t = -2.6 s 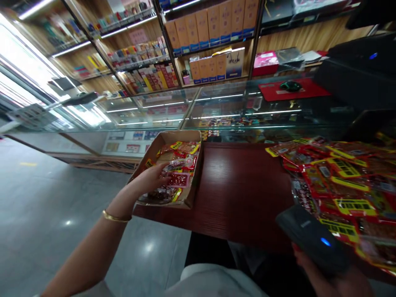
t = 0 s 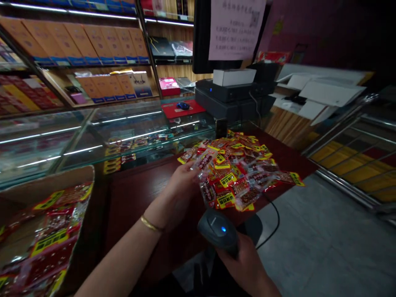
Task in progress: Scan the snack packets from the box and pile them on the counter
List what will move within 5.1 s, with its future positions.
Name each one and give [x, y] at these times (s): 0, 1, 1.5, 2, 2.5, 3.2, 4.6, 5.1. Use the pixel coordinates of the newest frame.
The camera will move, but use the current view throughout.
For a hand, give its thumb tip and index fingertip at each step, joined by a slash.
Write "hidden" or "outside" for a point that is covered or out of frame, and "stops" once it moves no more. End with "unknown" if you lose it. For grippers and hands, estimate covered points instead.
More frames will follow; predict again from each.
black handheld barcode scanner: [218, 230] [216, 224] [216, 232] [219, 228] [207, 232] [208, 229] hidden [219, 228]
small red square snack packet: [45, 264] [45, 264] [66, 267] [88, 243] [153, 195] [152, 195] hidden hidden
left hand: [205, 169]/[206, 163] [23, 275]/[29, 248] [54, 290]/[69, 255] [83, 244]/[100, 222] [157, 198]/[157, 192] [152, 197]/[154, 190] outside/[16, 280] outside
right hand: [218, 246]/[213, 238] [211, 246]/[215, 240] [211, 255]/[213, 249] [213, 249]/[216, 244] [201, 251]/[205, 244] [201, 246]/[204, 238] unknown

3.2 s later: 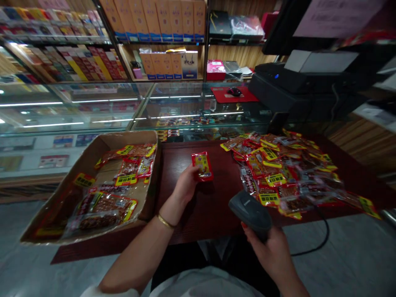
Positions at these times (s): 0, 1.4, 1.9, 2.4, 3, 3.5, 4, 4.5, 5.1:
black handheld barcode scanner: [250, 214] hidden [255, 217] [266, 216] [251, 213] [254, 212] [253, 211] [278, 222] [268, 218]
yellow-ended spicy strip packet: [106, 219] [106, 219] [99, 224] [145, 167] [207, 184] [204, 181] [210, 174] [303, 141] hidden
clear packet of brown snack: hidden hidden hidden [162, 171] [178, 169] [178, 169] [178, 169] [178, 169] [183, 168]
left hand: [202, 167]/[202, 163] [102, 212]/[111, 191] [112, 217]/[120, 208] [159, 165]/[161, 162] [208, 190]/[219, 175] [204, 185]/[215, 173] [209, 178]/[212, 164] [301, 141]/[306, 136] [198, 164]/[202, 153]

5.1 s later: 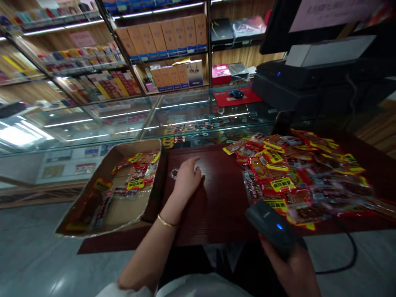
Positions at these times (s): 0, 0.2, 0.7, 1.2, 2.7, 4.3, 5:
black handheld barcode scanner: [270, 226] [255, 221] [253, 223] [249, 222] [265, 229] hidden [252, 221]
clear packet of brown snack: [184, 173] [187, 179] [198, 176] [196, 180] [253, 158] hidden hidden
clear packet of dark red snack: [125, 192] [125, 192] [125, 192] [125, 192] hidden [115, 189] [205, 178]
left hand: [197, 169]/[202, 158] [178, 182]/[185, 169] [190, 183]/[196, 171] [192, 173]/[200, 178] [257, 166]/[256, 160] [115, 197]/[112, 194] [207, 190]/[213, 172]
right hand: [260, 238]/[259, 235] [249, 234]/[249, 231] [243, 237]/[245, 233] [239, 235]/[240, 233] [261, 241]/[255, 236] unknown

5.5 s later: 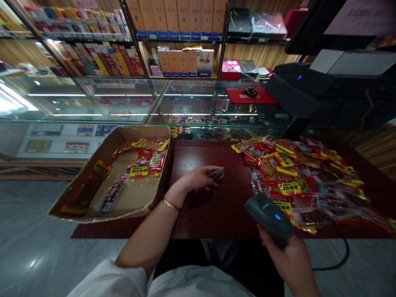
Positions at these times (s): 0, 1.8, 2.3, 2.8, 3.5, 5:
black handheld barcode scanner: [269, 218] [286, 232] hidden hidden [250, 223] [281, 230]
clear packet of dark red snack: [215, 174] [273, 159] hidden hidden hidden hidden
clear packet of dark red snack: [113, 192] [113, 192] [116, 188] [183, 161] [217, 169] [252, 166]
left hand: [215, 186]/[223, 169] [286, 168]/[288, 159] [113, 201]/[112, 190] [176, 176]/[182, 168] [214, 162]/[222, 172] [253, 173]/[251, 167]
right hand: [260, 229]/[258, 225] [278, 243]/[274, 243] unknown

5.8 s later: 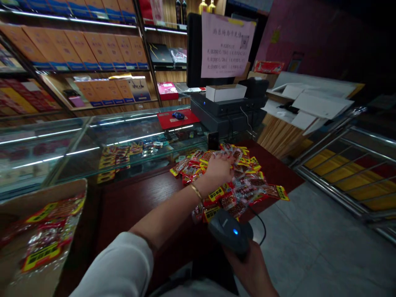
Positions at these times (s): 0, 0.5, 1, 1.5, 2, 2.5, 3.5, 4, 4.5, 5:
black handheld barcode scanner: [229, 233] [194, 240] [176, 229] [189, 226] [190, 228] [187, 228] [182, 236] [184, 234] [184, 232] [198, 232]
yellow-ended spicy strip packet: [43, 246] [43, 246] [38, 252] outside [136, 225] [142, 223] [141, 230] [141, 230] [144, 228] [179, 170]
left hand: [232, 170]/[233, 159] [13, 290]/[37, 264] [48, 252]/[34, 251] outside [132, 234]/[130, 220] [135, 242]/[131, 220] [142, 237]/[149, 211] [142, 235]/[149, 211] [147, 229]/[152, 208] [187, 175]/[185, 163]
right hand: [223, 241]/[221, 236] [187, 262]/[190, 254] [168, 250]/[174, 242] [182, 246]/[188, 238] [185, 246]/[190, 243] [182, 245]/[188, 244] [180, 251]/[181, 242] [182, 249]/[184, 243] [183, 247]/[183, 240] [195, 246]/[196, 238]

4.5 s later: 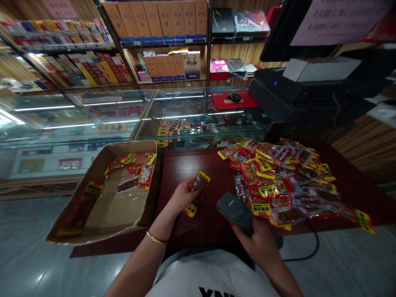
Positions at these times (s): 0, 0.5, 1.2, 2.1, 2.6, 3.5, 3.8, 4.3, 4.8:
black handheld barcode scanner: [235, 211] [248, 217] [238, 209] [237, 212] [227, 219] [246, 218] [247, 219] [232, 212] [235, 213]
yellow-ended spicy strip packet: [197, 193] [234, 152] [231, 157] stops
clear packet of dark red snack: [127, 185] [127, 185] [127, 185] [193, 184] [193, 187] [231, 150] [242, 151] hidden hidden
yellow-ended spicy strip packet: [118, 165] [118, 165] [118, 165] [118, 165] [118, 165] [118, 165] [118, 165] [122, 163] [111, 174]
left hand: [200, 194]/[204, 179] [243, 159]/[241, 147] [127, 191]/[132, 178] [190, 185]/[196, 185] [187, 183]/[198, 184] [231, 156]/[235, 154] [242, 153]/[245, 151] [126, 170]/[130, 158] [117, 167]/[114, 162]
right hand: [235, 224]/[232, 217] [246, 228]/[244, 221] [233, 224]/[235, 219] [233, 224]/[234, 221] [227, 231]/[225, 221] [241, 229]/[239, 220] [245, 232]/[243, 225] [227, 225]/[227, 220] [232, 228]/[233, 223]

